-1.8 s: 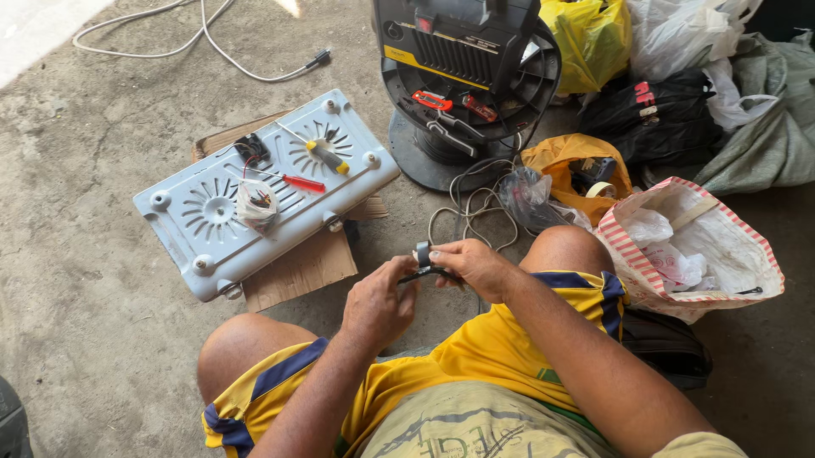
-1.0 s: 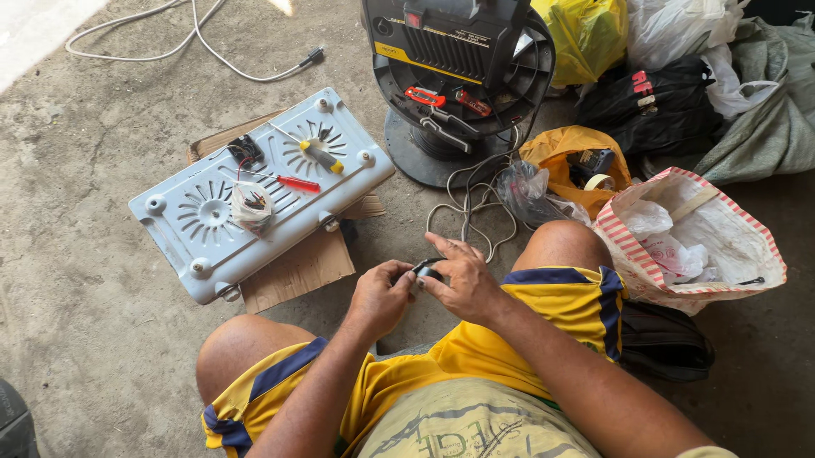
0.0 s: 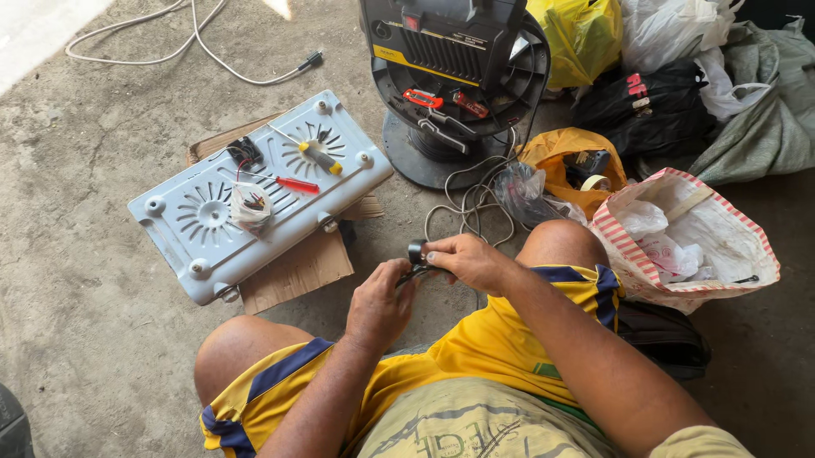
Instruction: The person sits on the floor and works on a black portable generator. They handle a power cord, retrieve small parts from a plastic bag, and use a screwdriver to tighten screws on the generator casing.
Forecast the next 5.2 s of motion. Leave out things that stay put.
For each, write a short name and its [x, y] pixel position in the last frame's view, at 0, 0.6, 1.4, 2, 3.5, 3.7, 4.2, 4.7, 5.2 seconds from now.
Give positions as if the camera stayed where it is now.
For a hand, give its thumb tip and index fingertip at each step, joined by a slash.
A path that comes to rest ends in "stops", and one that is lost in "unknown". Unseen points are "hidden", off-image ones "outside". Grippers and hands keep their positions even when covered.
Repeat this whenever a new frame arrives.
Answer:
black electrical tape roll: [418, 252] [429, 266] [429, 240] [425, 263] [421, 270] [429, 271] [430, 250] [415, 274] [429, 277]
black power cord with plug: [418, 271] [429, 248] [440, 265] [430, 251] [429, 256] [430, 256] [444, 271] [419, 257] [422, 250]
left hand: [417, 281]/[408, 266] [409, 265]/[410, 269] [418, 271]/[417, 263] [409, 263]/[408, 265] [410, 265]/[408, 263] [407, 265]/[403, 263] [422, 277]/[426, 265] [403, 265]/[397, 264] [404, 262]/[405, 263]
right hand: [432, 259]/[421, 254] [429, 278]/[432, 258] [430, 241]/[419, 240] [427, 275]/[432, 256] [426, 282]/[429, 261] [430, 288]/[432, 279] [438, 241]/[428, 259] [430, 270]/[434, 265] [434, 290]/[437, 283]

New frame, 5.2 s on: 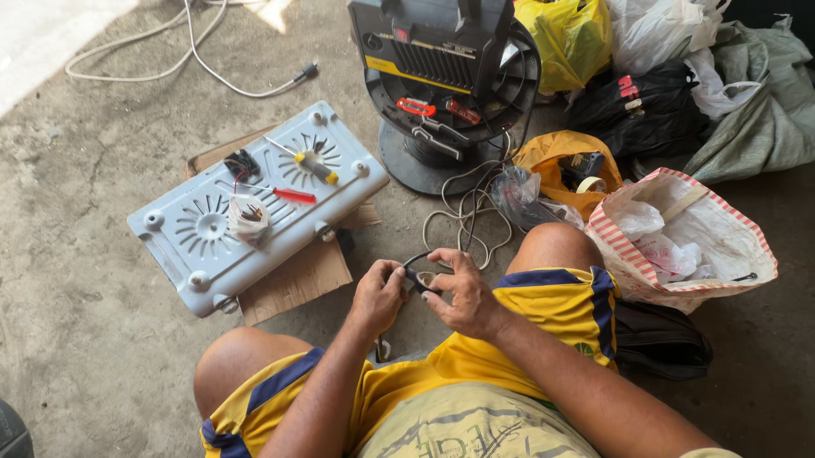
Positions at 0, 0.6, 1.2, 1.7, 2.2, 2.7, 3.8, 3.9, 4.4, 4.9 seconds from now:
black electrical tape roll: [427, 282] hidden hidden [607, 170] [588, 184] hidden hidden hidden hidden hidden
black power cord with plug: [419, 256] [428, 277] [442, 265] [413, 237] [419, 212] [467, 191] [447, 217] [458, 202] [531, 63] [762, 34]
left hand: [402, 268]/[403, 270] [419, 275]/[420, 282] [400, 269]/[413, 276] [391, 245]/[398, 260] [402, 233]/[402, 234] [462, 225]/[456, 212] [448, 191]/[439, 224] [449, 179]/[442, 217] [479, 216]/[466, 217] [322, 202]/[347, 223]
right hand: [431, 295]/[434, 288] [428, 285]/[431, 286] [345, 329]/[344, 324] [625, 140]/[609, 158] [584, 172]/[586, 170] [532, 177]/[523, 156] [467, 211]/[469, 201] [479, 195]/[481, 186] unknown

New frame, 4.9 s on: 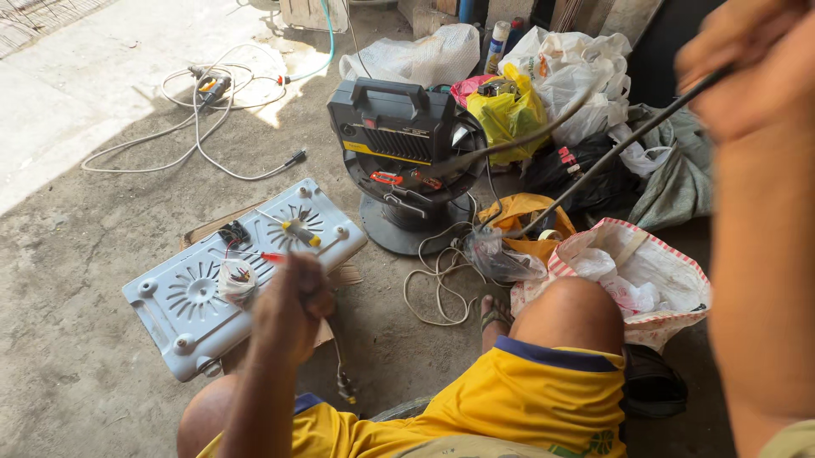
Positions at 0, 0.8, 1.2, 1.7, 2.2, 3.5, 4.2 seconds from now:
black power cord with plug: [548, 131] [440, 161] [403, 331] [384, 295] [411, 288] [398, 321] [384, 311]
red and white striped tote bag: [624, 277] [624, 277] [624, 277] [624, 277] [624, 277] [609, 286] [613, 309]
left hand: [283, 260]/[304, 278] [314, 265]/[324, 260] [403, 310]/[406, 312] [412, 285]/[418, 296] [380, 253]/[400, 255] [359, 292]/[358, 305] [393, 312]/[377, 321]
right hand: outside [509, 200]/[491, 206] [478, 266]/[475, 274] [418, 312]/[420, 305] [419, 321]/[421, 322] [626, 251]/[620, 255] [557, 329]/[558, 328]

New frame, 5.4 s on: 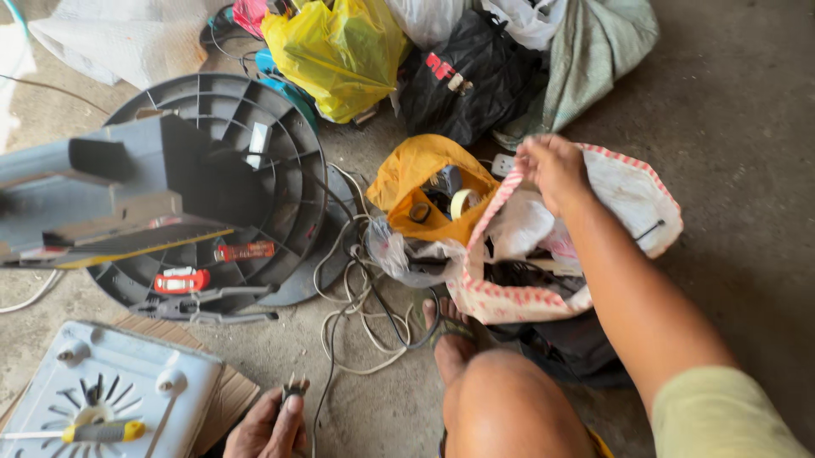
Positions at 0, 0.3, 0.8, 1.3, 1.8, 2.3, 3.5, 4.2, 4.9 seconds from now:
black power cord with plug: [326, 375] [327, 324] [357, 259] [394, 292] [401, 307] [403, 314] [336, 362] [324, 356] [321, 425]
white extension socket: [504, 165] [512, 176] [503, 163] [471, 135] [455, 164] [449, 171] hidden hidden hidden
left hand: [296, 399]/[300, 388] [299, 301]/[299, 280] [323, 229]/[326, 212] [405, 167]/[397, 160] [443, 159]/[432, 167] [446, 164]/[433, 171] [377, 429]/[371, 418] [365, 436]/[320, 399] outside/[74, 451]
right hand: [528, 144]/[526, 147] [504, 151]/[514, 143] [499, 178]/[515, 152] [462, 154]/[468, 108] [456, 187]/[455, 137] [449, 193]/[441, 145] [411, 309]/[381, 271] [365, 423]/[352, 376] outside/[279, 445]

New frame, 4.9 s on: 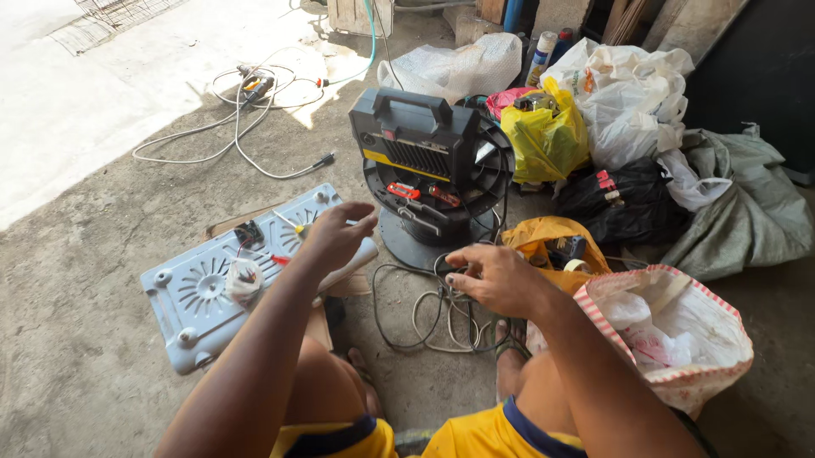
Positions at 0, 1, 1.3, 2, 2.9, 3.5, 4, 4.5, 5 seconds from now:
black portable generator: [413, 137] [420, 145] [417, 140] [412, 147] [409, 150] [432, 141] stops
red utility knife: [404, 191] [404, 191] [404, 191] [404, 191] [404, 191] [398, 197] [372, 200] [341, 203] hidden
grey-handled pliers: [422, 215] [422, 215] [422, 215] [422, 215] [422, 215] [422, 215] [441, 225] [369, 196] [319, 214]
orange lighter: [444, 197] [444, 197] [444, 197] [444, 197] [439, 194] [440, 209] [468, 201] [420, 186] [348, 196]
left hand: [377, 217]/[374, 208] [388, 147]/[411, 102] [416, 141]/[407, 98] [443, 127]/[421, 119] [419, 104]/[410, 108] [407, 230]/[421, 204] [423, 228]/[424, 216] [353, 212]/[349, 209] [329, 211]/[325, 204]
right hand: [455, 282]/[454, 260] [480, 290]/[478, 270] [468, 307]/[467, 292] [485, 167]/[496, 145] [448, 191]/[449, 187] [449, 213]/[444, 205] [465, 201]/[463, 201] [423, 182]/[415, 176] [342, 190]/[338, 188]

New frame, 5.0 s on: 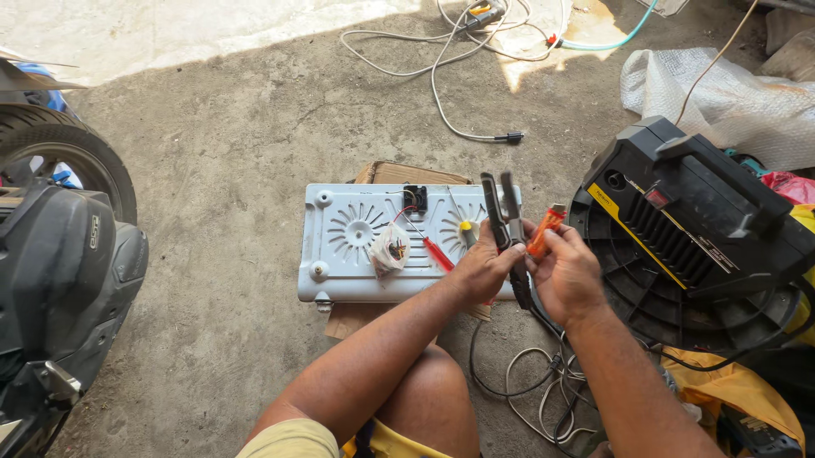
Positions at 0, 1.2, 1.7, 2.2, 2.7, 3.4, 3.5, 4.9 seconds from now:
grey-handled pliers: [508, 242] [366, 216] stops
orange lighter: [546, 233] hidden hidden hidden hidden [381, 399] stops
left hand: [521, 244]/[515, 226] [377, 269]/[365, 256] [380, 347]/[394, 340] [390, 341]/[410, 336] [392, 333]/[408, 324] [337, 343]/[343, 350] [328, 352]/[334, 360] [378, 322]/[385, 338]
right hand: [548, 228]/[541, 219] [444, 347]/[450, 341] [445, 317]/[432, 318] [431, 354]/[434, 345] [407, 331]/[397, 311] [516, 333]/[506, 327] [546, 331]/[538, 328] [489, 359]/[486, 355]

